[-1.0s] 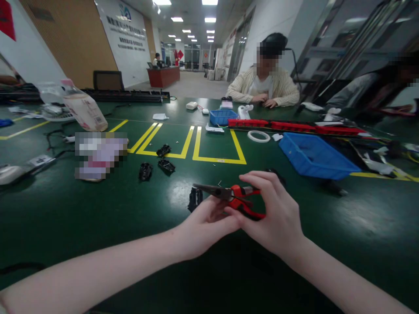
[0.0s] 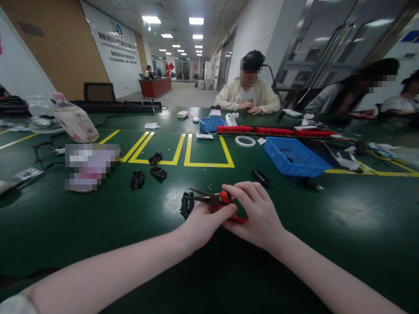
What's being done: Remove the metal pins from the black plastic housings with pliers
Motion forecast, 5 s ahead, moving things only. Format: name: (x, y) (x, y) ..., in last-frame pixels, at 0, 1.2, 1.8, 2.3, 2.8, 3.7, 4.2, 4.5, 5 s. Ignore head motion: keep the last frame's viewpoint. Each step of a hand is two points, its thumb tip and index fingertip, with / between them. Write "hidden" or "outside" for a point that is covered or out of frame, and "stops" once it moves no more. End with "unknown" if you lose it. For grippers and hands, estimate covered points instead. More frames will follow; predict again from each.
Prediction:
red and black needle-nose pliers: (220, 201) (224, 193) (228, 190) hidden hidden (226, 198) stops
black plastic housing: (187, 206) (187, 206) (186, 204) (186, 210) (194, 188) (189, 197) stops
left hand: (235, 205)/(236, 206) (186, 161)/(194, 163) (177, 203)/(199, 195) (185, 218)/(194, 207) (192, 193)/(197, 185) (194, 205)/(198, 195) (195, 207)/(199, 195) (197, 207)/(199, 197) (201, 207)/(199, 199)
right hand: (225, 211)/(223, 188) (236, 197)/(228, 180) (234, 201)/(237, 177) unknown

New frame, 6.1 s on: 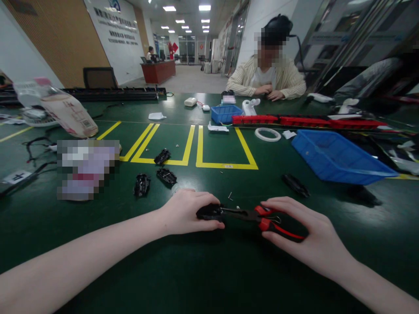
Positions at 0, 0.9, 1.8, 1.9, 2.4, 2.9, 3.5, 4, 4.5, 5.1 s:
red and black needle-nose pliers: (261, 218) (259, 219) (259, 219) (259, 219) (257, 219) (255, 219) (257, 217) (282, 221) (248, 183) (246, 184)
black plastic housing: (210, 213) (210, 215) (209, 212) (209, 212) (209, 212) (209, 211) (208, 211) (213, 203) (217, 197) (217, 198)
left hand: (223, 227)/(220, 209) (221, 229)/(222, 211) (223, 230)/(221, 209) (222, 229)/(221, 209) (223, 228)/(222, 214) (223, 228)/(223, 213) (222, 227)/(223, 211) (224, 215)/(222, 195) (229, 204)/(220, 197) (229, 209)/(224, 195)
right hand: (265, 229)/(261, 204) (263, 231)/(259, 207) (265, 232)/(259, 209) (263, 231)/(259, 210) (263, 230)/(258, 208) (259, 230)/(254, 212) (261, 228)/(256, 203) (267, 211)/(265, 201) (251, 181)/(242, 176) (249, 181)/(243, 176)

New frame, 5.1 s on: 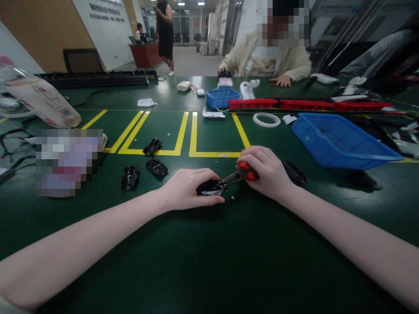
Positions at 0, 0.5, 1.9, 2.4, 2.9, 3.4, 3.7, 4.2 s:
left hand: (223, 200)/(218, 185) (224, 204)/(220, 189) (223, 207)/(219, 193) (222, 199)/(217, 180) (224, 203)/(217, 186) (220, 197)/(217, 182) (222, 196)/(212, 187) (223, 194)/(209, 186)
right hand: (245, 169)/(239, 164) (241, 175)/(233, 169) (240, 173)/(241, 176) (240, 173)/(243, 176) (238, 173)/(242, 176) (240, 170)/(243, 171) (242, 170)/(243, 168) (241, 172)/(242, 171)

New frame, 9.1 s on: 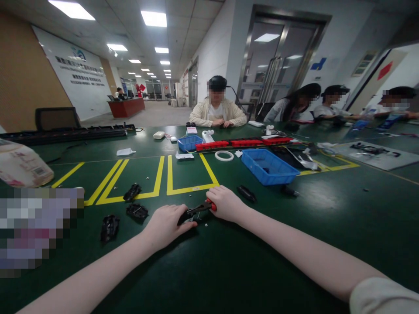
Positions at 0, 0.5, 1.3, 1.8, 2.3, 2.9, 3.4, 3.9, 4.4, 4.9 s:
left hand: (196, 222)/(186, 216) (197, 224)/(187, 220) (197, 224)/(187, 219) (196, 221)/(185, 218) (196, 224)/(186, 217) (186, 222)/(185, 217) (193, 224)/(186, 219) (195, 219)/(191, 207) (195, 221)/(192, 212) (197, 224)/(192, 213)
right hand: (212, 204)/(210, 203) (210, 204)/(209, 201) (211, 202)/(209, 203) (209, 201)/(209, 200) (210, 202)/(209, 200) (210, 202)/(210, 200) (212, 201)/(208, 201) (208, 207)/(205, 195) (208, 206)/(210, 203) (208, 204)/(208, 200)

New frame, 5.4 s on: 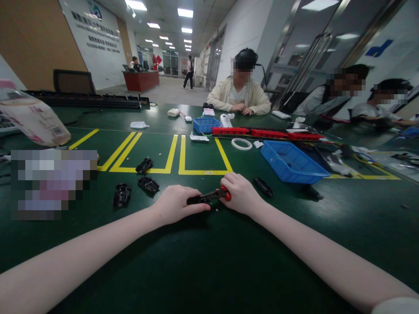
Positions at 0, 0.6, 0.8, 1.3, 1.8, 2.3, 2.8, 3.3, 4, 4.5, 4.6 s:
left hand: (209, 206)/(202, 201) (207, 208)/(202, 192) (209, 211)/(203, 195) (209, 208)/(200, 197) (209, 209)/(197, 203) (207, 204)/(204, 189) (205, 205)/(204, 193) (205, 206)/(202, 191) (203, 206)/(206, 195) stops
right hand: (220, 193)/(222, 190) (220, 194)/(223, 192) (220, 194)/(223, 190) (219, 194)/(223, 193) (219, 192)/(222, 190) (220, 193)/(222, 188) (214, 195)/(221, 186) (215, 192)/(222, 189) (218, 187)/(225, 191) (224, 192)/(224, 181) (232, 199)/(230, 180)

